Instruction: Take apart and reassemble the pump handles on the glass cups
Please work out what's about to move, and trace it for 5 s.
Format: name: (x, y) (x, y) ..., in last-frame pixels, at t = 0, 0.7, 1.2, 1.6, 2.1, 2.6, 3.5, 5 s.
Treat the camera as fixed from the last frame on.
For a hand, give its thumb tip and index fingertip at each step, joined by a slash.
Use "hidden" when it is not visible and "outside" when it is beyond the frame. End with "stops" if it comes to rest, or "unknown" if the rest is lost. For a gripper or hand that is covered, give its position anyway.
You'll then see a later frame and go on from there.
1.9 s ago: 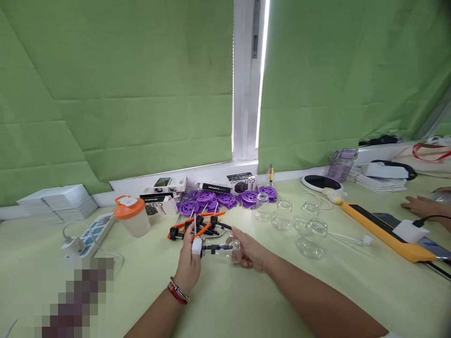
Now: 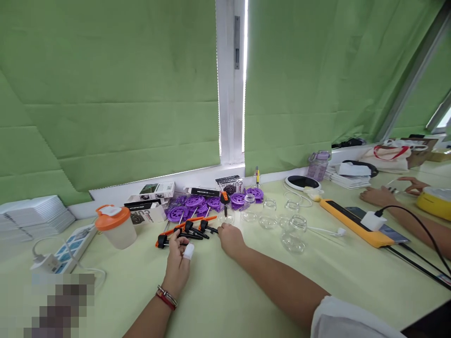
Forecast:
black and orange pump handle: (206, 225) (195, 253) (181, 251) (177, 249) (189, 257) (193, 260) (190, 256) (194, 258)
clear glass cup: (249, 210) (249, 210) (246, 209) (234, 217) (214, 249) (215, 256) (213, 249) (218, 252)
left hand: (192, 245)/(180, 229) (191, 240)/(191, 237) (175, 238)/(180, 244) (170, 237)/(175, 247) (185, 240)/(186, 254) (189, 241)/(191, 256) (185, 239)/(186, 254) (186, 240)/(190, 252)
right hand: (220, 235)/(220, 235) (236, 215)/(245, 198) (240, 217)/(254, 204) (241, 224)/(241, 208) (231, 253)/(212, 238) (224, 248)/(221, 232) (224, 246)/(219, 229) (226, 234)/(218, 250)

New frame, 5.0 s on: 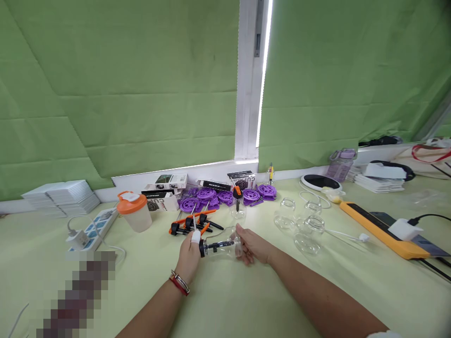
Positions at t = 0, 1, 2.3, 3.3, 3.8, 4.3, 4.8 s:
black and orange pump handle: (205, 247) (200, 244) (256, 194) stops
clear glass cup: (228, 244) (226, 240) (256, 209) stops
black and orange pump handle: (204, 220) (204, 220) (204, 220) (203, 228) (198, 247) stops
clear glass cup: (309, 237) (309, 237) (309, 237) (309, 237) (309, 237) (303, 232) (234, 242)
left hand: (198, 229)/(200, 241) (196, 227)/(197, 240) (200, 233)/(198, 229) (193, 228)/(195, 226) (200, 231)/(198, 235) stops
right hand: (236, 227)/(228, 242) (227, 257)/(224, 222) (253, 209)/(260, 196) (222, 236)/(217, 237) (280, 235)/(298, 215) (295, 241)/(310, 226) (254, 251)/(237, 229)

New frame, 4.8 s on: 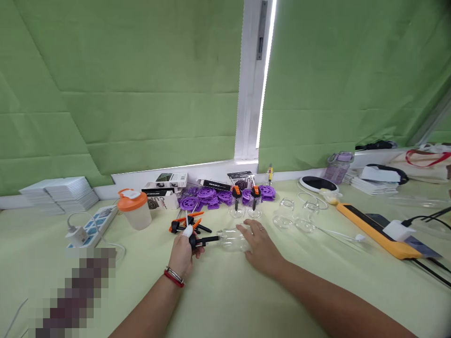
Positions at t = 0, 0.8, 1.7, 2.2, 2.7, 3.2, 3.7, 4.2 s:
clear glass cup: (235, 239) (224, 245) (226, 243) (223, 245) (222, 242) (222, 250) (226, 243) (221, 247)
right hand: (253, 249)/(237, 227) (235, 255)/(221, 236) (231, 234)/(227, 227) (227, 247)/(227, 236) (231, 245)/(227, 225) (228, 273)/(227, 240) (234, 262)/(230, 229) (234, 252)/(222, 258)

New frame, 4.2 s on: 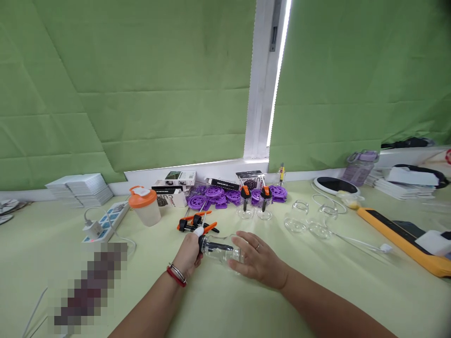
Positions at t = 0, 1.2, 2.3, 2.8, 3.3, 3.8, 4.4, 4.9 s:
black and orange pump handle: (204, 244) hidden (208, 242) (211, 244) (209, 242) (208, 243) (216, 222) (222, 197)
clear glass cup: (228, 251) (232, 243) (233, 242) (235, 247) (234, 243) (232, 245) (230, 232) (223, 211)
right hand: (242, 255)/(230, 262) (246, 229)/(236, 243) (244, 234)/(235, 235) (245, 229)/(235, 245) (241, 235)/(234, 234) (237, 253)/(234, 230) (226, 245)/(225, 219) (218, 217)/(225, 199)

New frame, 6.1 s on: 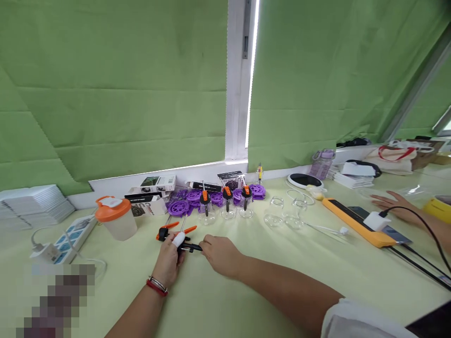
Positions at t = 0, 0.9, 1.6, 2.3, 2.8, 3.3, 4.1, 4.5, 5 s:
black and orange pump handle: (183, 244) (189, 247) (192, 250) (196, 254) stops
clear glass cup: (275, 212) (267, 212) (225, 238) (219, 249) (221, 251) (218, 246) (219, 251) stops
left hand: (184, 232)/(183, 238) (185, 233)/(189, 241) (189, 235)/(191, 244) (195, 236)/(196, 245) (195, 236)/(197, 248) (194, 234)/(194, 246) (192, 236)/(194, 247) stops
right hand: (205, 253)/(202, 249) (261, 218)/(276, 205) (244, 243)/(226, 230) (231, 256)/(219, 240) (227, 267)/(222, 234) (228, 247)/(220, 227) (228, 234)/(225, 256) (228, 237)/(220, 243) (228, 236)/(221, 253)

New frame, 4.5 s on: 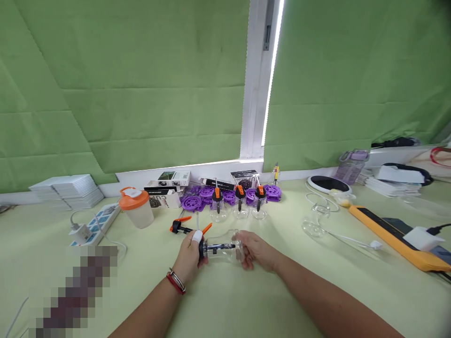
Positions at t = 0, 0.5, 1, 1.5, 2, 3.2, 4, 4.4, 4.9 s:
black and orange pump handle: (204, 248) (204, 248) (203, 248) (203, 246) (205, 249) (197, 206) (198, 200) stops
clear glass cup: (228, 247) (228, 248) (228, 248) (228, 246) (230, 250) (199, 223) (200, 218) stops
black and orange pump handle: (178, 226) (178, 226) (178, 226) (178, 226) (178, 226) (173, 229) (174, 234) (171, 238) (189, 241)
clear glass cup: (314, 221) (314, 221) (314, 221) (314, 221) (314, 221) (314, 221) (314, 221) (299, 216) (236, 239)
left hand: (203, 230)/(204, 240) (201, 230)/(204, 241) (200, 230)/(204, 239) (200, 229)/(203, 239) (203, 231)/(203, 242) (173, 230)/(175, 227) (176, 233)/(175, 222) (168, 250)/(178, 231) (190, 255)/(196, 237)
right hand: (239, 237)/(230, 241) (239, 235)/(231, 251) (238, 235)/(229, 243) (239, 234)/(228, 239) (235, 236)/(230, 241) (195, 229)/(205, 210) (294, 214)/(324, 203) (291, 223)/(307, 215) (249, 247)/(241, 227)

